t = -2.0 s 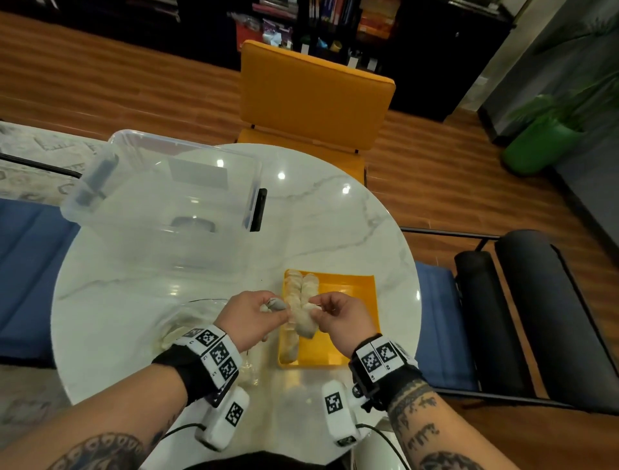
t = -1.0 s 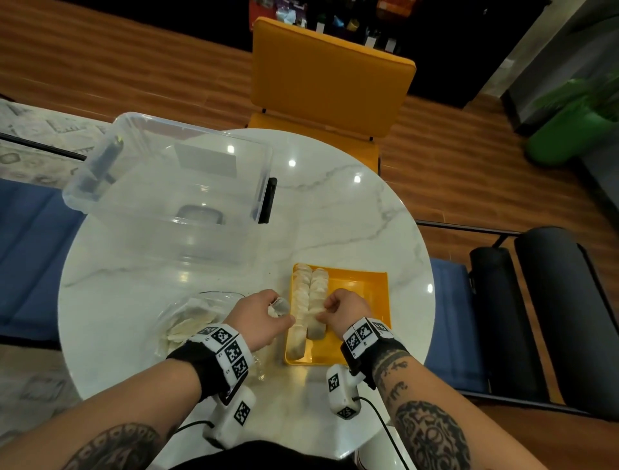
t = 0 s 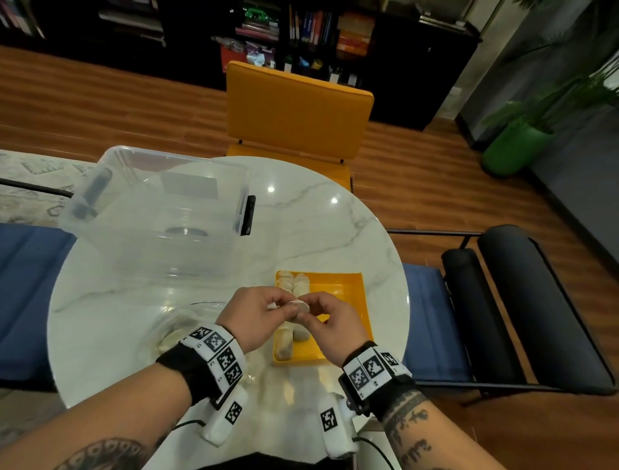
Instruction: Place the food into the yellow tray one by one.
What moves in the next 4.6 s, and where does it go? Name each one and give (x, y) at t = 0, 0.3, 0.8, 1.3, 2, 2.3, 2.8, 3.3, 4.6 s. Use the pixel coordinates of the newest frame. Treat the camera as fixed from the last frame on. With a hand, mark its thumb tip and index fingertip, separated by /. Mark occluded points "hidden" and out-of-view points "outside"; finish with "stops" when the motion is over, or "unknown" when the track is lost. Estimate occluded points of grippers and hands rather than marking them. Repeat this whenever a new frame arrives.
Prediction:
pale dumpling-like food piece: (299, 308) (302, 318) (303, 339) (299, 336) (300, 341) (300, 343) (300, 343) hidden hidden
pale dumpling-like food piece: hidden hidden hidden hidden (278, 305) (288, 293) (297, 293) (307, 325) (301, 347)
left hand: (299, 306)/(301, 306) (296, 307)/(297, 307) (279, 322)/(272, 319) (276, 321)/(271, 322) (275, 299)/(289, 291) (286, 293)/(296, 290) (292, 288)/(293, 295) (279, 303)/(265, 312) (275, 316)/(270, 314)
right hand: (298, 311)/(298, 305) (301, 321)/(305, 322) (306, 342)/(309, 339) (303, 337)/(309, 329) (272, 311)/(284, 297) (286, 299)/(297, 304) (292, 305)/(300, 301) (309, 327)/(316, 325) (304, 327)/(312, 328)

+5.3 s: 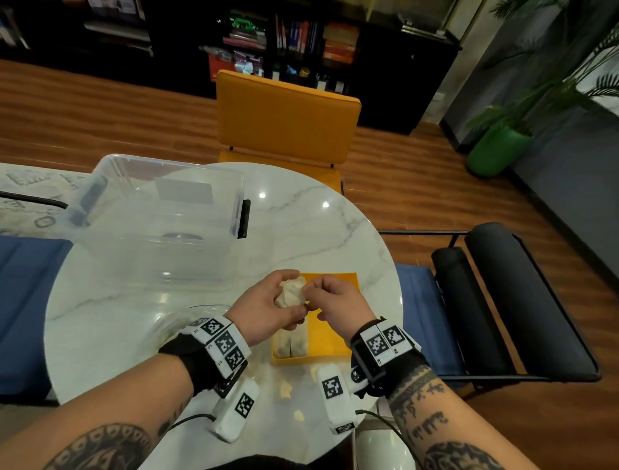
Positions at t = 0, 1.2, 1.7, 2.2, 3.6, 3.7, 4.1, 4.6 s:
pale dumpling-like food piece: (293, 291) (316, 287) (312, 289) (312, 285) (313, 279) stops
pale dumpling-like food piece: hidden (263, 308) (264, 312) (266, 292) (317, 292) stops
left hand: (305, 309)/(301, 277) (277, 310)/(272, 302) (277, 315)/(272, 304) (268, 304)/(269, 278) (281, 318)/(272, 304) stops
right hand: (305, 288)/(306, 295) (320, 290)/(319, 287) (316, 286)/(319, 286) (312, 280)/(316, 279) (325, 293)/(324, 288) (323, 292)/(323, 289) (318, 290)/(319, 289) (307, 324)/(311, 319)

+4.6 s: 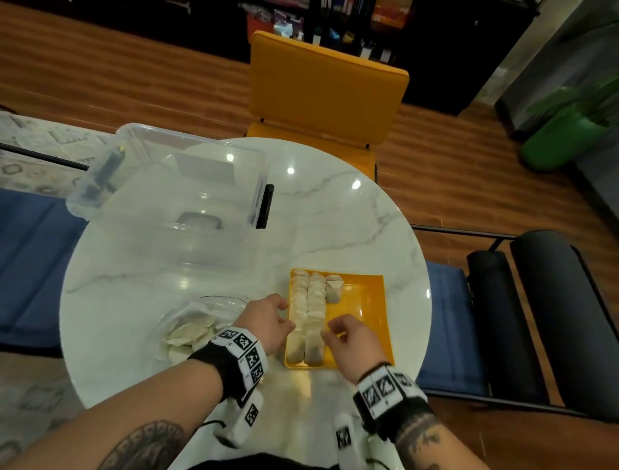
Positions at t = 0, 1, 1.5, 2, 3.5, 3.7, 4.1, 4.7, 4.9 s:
pale dumpling-like food piece: hidden hidden (206, 331) (221, 319) (343, 303) (339, 299) (335, 297) hidden hidden
left hand: (293, 322)/(286, 307) (217, 347)/(223, 329) (209, 319)/(218, 314) (229, 291)/(233, 297) (297, 307)/(290, 305) (297, 313)/(288, 300) (296, 316)/(288, 302) (293, 288)/(295, 299) (303, 280)/(309, 292)
right hand: (324, 329)/(328, 324) (309, 358)/(311, 360) (309, 358)/(312, 363) (308, 359)/(312, 362) (339, 306)/(346, 308) (336, 303)/(345, 306) (341, 299)/(345, 295) (329, 295)/(336, 296) (302, 313)/(303, 320)

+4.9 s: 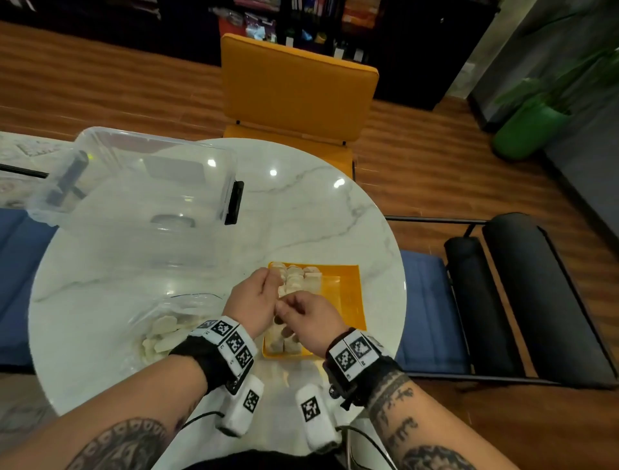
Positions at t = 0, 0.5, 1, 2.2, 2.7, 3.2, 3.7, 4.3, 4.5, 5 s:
pale dumpling-like food piece: hidden hidden (273, 298) (299, 290) (301, 310) (314, 295) (313, 297) hidden hidden hidden
pale dumpling-like food piece: hidden hidden hidden hidden hidden hidden hidden (280, 301) (290, 301) (309, 295)
left hand: (274, 271)/(281, 283) (285, 254)/(292, 283) (272, 255)/(280, 293) (295, 273)/(289, 290) (302, 294)/(289, 296) (271, 305)/(265, 295) (272, 305)/(264, 294) (281, 266)/(282, 282) (300, 277)/(294, 284) (302, 289)/(304, 286)
right hand: (274, 303)/(277, 310) (277, 299)/(288, 308) (276, 288)/(285, 295) (300, 300)/(305, 286) (299, 314)/(305, 315) (313, 302)/(320, 306) (316, 300)/(321, 296) (274, 302)/(282, 302) (292, 299)/(298, 303) (317, 293)/(321, 290)

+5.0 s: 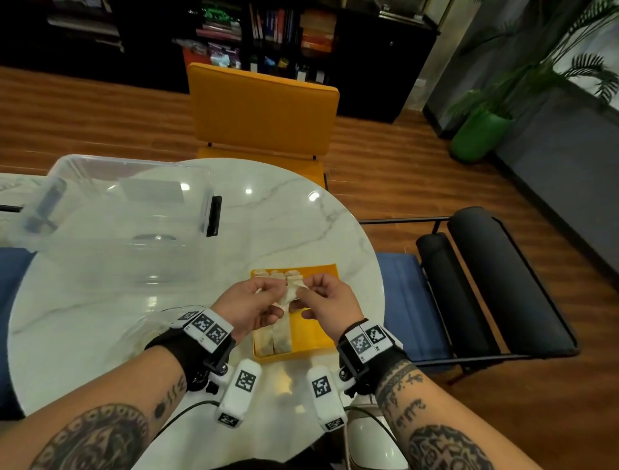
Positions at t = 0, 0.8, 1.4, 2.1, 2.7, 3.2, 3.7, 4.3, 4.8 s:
pale dumpling-like food piece: (291, 293) (296, 300) (306, 325) (296, 307) hidden hidden hidden hidden hidden
pale dumpling-like food piece: hidden hidden hidden (241, 305) (262, 299) (266, 303) (280, 297) (298, 320) (298, 315)
left hand: (284, 287)/(286, 285) (285, 299)/(278, 304) (260, 314)/(248, 305) (265, 308)/(244, 289) (280, 311)/(261, 254) (284, 319)/(262, 255) (282, 310)/(274, 306) (257, 317)/(248, 299) (257, 317)/(247, 301)
right hand: (299, 290)/(302, 287) (301, 290)/(300, 288) (307, 322)/(309, 317) (296, 295)/(302, 285) (262, 301)/(268, 302) (264, 302)/(268, 305) (281, 295)/(281, 292) (302, 314)/(297, 311) (298, 301)/(299, 290)

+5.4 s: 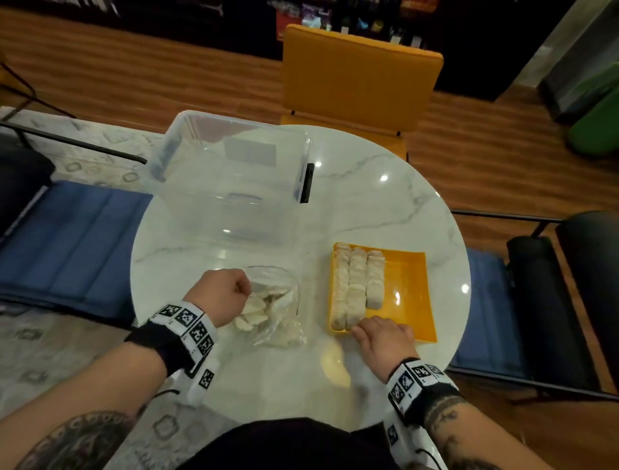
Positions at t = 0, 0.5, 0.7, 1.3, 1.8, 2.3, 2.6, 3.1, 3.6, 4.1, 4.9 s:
pale dumpling-like food piece: hidden hidden hidden (250, 298) (318, 280) (380, 288) (364, 299) (372, 295) (371, 303) (372, 302) (381, 308)
pale dumpling-like food piece: hidden hidden hidden (244, 266) (313, 252) (311, 258) (340, 277) (341, 269) (321, 275) (325, 266) (359, 273)
left hand: (238, 292)/(251, 291) (254, 320)/(264, 303) (257, 295)/(261, 295) (234, 236)/(251, 258) (295, 217)/(318, 244) (336, 254)/(334, 256) (367, 280)/(362, 286) (360, 274)/(355, 274) (333, 276)/(323, 266) (341, 271)/(331, 257) (367, 269)/(365, 270)
right hand: (354, 325)/(355, 334) (354, 324)/(353, 327) (354, 324)/(354, 328) (352, 324)/(353, 330) (312, 286)/(321, 274) (377, 281)/(383, 291) (359, 297)/(367, 306) (372, 296)/(379, 302) (378, 304)/(378, 301) (374, 293)/(385, 285) (374, 259)/(378, 267)

